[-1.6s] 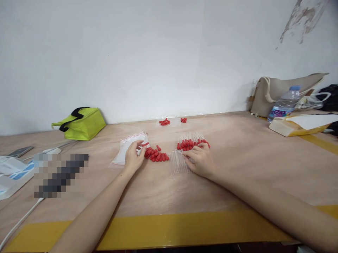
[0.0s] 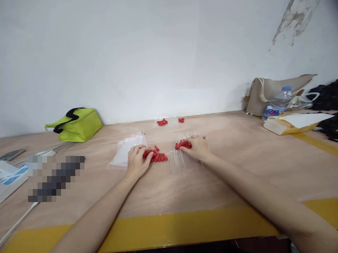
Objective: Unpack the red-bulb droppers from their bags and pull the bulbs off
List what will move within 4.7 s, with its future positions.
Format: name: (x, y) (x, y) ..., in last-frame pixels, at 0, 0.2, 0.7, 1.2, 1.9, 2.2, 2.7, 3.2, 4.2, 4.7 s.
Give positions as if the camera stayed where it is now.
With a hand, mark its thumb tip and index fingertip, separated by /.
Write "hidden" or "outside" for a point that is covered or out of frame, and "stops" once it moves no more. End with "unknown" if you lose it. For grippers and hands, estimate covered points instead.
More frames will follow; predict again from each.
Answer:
red rubber bulb: hidden hidden (177, 147) (180, 147) (169, 169) (168, 171) (139, 145) (148, 148) (160, 138) (167, 149)
clear dropper tube: hidden hidden (172, 141) (172, 152) (175, 169) (174, 170) (180, 149) (174, 160) hidden hidden
left hand: (151, 152)/(151, 151) (150, 152)/(149, 150) (162, 156)/(165, 154) (166, 162)/(167, 161) (169, 171)/(169, 170) (167, 173)/(167, 173) (138, 148)/(140, 143) (146, 149)/(145, 147) (145, 149)/(143, 147) (143, 148)/(141, 145)
right hand: (181, 146)/(186, 145) (179, 144)/(182, 145) (178, 152)/(178, 151) (178, 165)/(176, 155) (180, 168)/(181, 169) (180, 169)/(181, 171) (185, 151)/(181, 151) (175, 162)/(176, 159) (174, 174)/(174, 163) (175, 168)/(175, 160)

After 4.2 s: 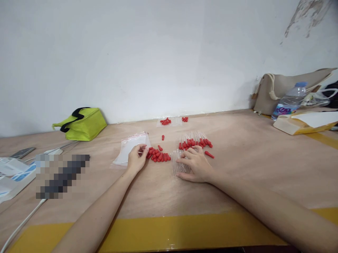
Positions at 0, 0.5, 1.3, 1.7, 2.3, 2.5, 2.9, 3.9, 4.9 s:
red rubber bulb: (163, 138) (171, 149) stops
red rubber bulb: hidden hidden hidden (184, 139) (191, 162) (186, 168) (185, 170) (191, 173) (209, 152)
clear dropper tube: hidden hidden hidden (180, 132) (179, 161) (179, 168) (177, 171) (180, 173) (173, 159)
left hand: (148, 148)/(147, 146) (146, 148)/(145, 145) (177, 176)/(169, 168) (185, 178)/(176, 165) (173, 167)/(173, 154) (174, 170)/(176, 168) (172, 171)/(172, 172) (170, 172)/(171, 172) (171, 164)/(175, 162)
right hand: (178, 174)/(177, 163) (179, 169)/(179, 160) (179, 143)/(181, 141) (182, 136)/(185, 140) (189, 162)/(191, 162) (184, 168)/(185, 168) (184, 171)/(187, 170) (191, 172)/(194, 174) (209, 153)/(214, 153)

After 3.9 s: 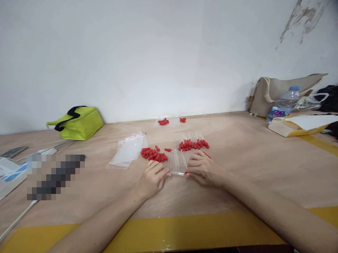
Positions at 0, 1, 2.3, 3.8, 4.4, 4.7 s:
red rubber bulb: (188, 174) (206, 153) hidden hidden (206, 153) (206, 153)
clear dropper tube: (177, 174) (170, 160) hidden hidden hidden hidden
red rubber bulb: hidden hidden (196, 147) (192, 163) (208, 145) (209, 147)
clear dropper tube: hidden hidden (185, 146) (169, 164) (164, 155) (169, 159)
left hand: (167, 172)/(168, 173) (168, 165)/(172, 163) (167, 163)/(167, 150) (164, 165)/(166, 165) (162, 160)/(166, 158) (168, 165)/(172, 161)
right hand: (188, 173)/(190, 175) (206, 154)/(211, 154) (201, 148)/(200, 147) (192, 164)/(192, 166) (210, 147)/(212, 146) (210, 150)/(212, 149)

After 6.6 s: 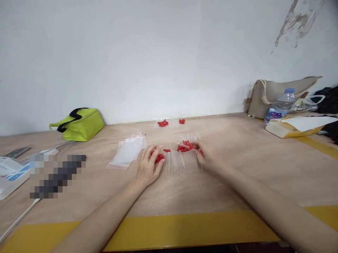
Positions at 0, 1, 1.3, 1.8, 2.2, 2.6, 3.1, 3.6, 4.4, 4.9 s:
red rubber bulb: (195, 147) (179, 169) (189, 166) (207, 139) (205, 149) (205, 149) (205, 149) hidden hidden hidden
clear dropper tube: (185, 146) (173, 169) (163, 161) (164, 156) (167, 161) hidden hidden hidden hidden hidden
red rubber bulb: hidden hidden hidden hidden hidden hidden (205, 139) (181, 161) (189, 162) (206, 140)
clear dropper tube: hidden hidden hidden hidden hidden hidden (201, 133) (172, 161) (165, 161) (165, 156)
left hand: (162, 160)/(162, 147) (168, 168)/(170, 168) (159, 164)/(162, 164) (161, 161)/(167, 155) (167, 168)/(169, 162) (171, 177)/(170, 161) (165, 165)/(168, 159) (167, 165)/(171, 158) (160, 163)/(163, 162) (164, 162)/(168, 157)
right hand: (194, 149)/(190, 145) (183, 170)/(182, 173) (189, 168)/(186, 169) (210, 139)/(209, 138) (206, 148)/(208, 149) (206, 143)/(209, 145) (204, 139)/(207, 144) (185, 163)/(185, 163) (188, 161)/(189, 163) (207, 142)/(207, 140)

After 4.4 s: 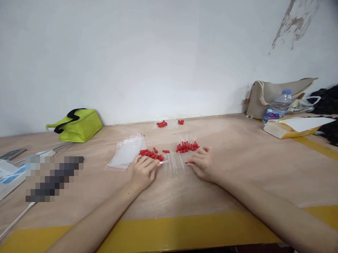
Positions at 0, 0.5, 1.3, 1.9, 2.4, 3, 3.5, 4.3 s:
red rubber bulb: (188, 163) (205, 141) (203, 150) hidden hidden hidden hidden hidden
red rubber bulb: hidden hidden hidden (196, 144) (189, 154) (182, 168) (182, 173) (205, 144)
clear dropper tube: hidden hidden hidden (198, 138) (177, 153) (173, 168) (175, 173) (172, 153)
left hand: (159, 165)/(162, 164) (163, 164)/(167, 158) (171, 176)/(172, 164) (169, 177)/(169, 163) (165, 166)/(168, 157) (169, 167)/(171, 165) (169, 171)/(171, 171) (170, 159)/(173, 161)
right hand: (188, 163)/(188, 165) (205, 143)/(206, 141) (202, 152)/(204, 151) (192, 143)/(199, 147) (192, 156)/(193, 156) (185, 168)/(187, 168) (185, 174)/(185, 177) (205, 144)/(206, 145)

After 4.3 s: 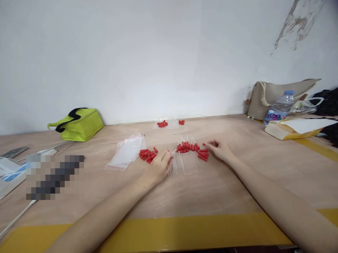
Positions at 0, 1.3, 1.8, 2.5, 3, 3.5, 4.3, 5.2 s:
red rubber bulb: hidden (166, 150) (167, 143) (149, 143) (142, 148) stops
left hand: (170, 159)/(173, 161) (163, 149)/(167, 150) (165, 145)/(166, 146) (146, 144)/(147, 144) (139, 147)/(144, 147) (133, 143)/(138, 141) (175, 169)/(178, 166) (171, 171)/(175, 171)

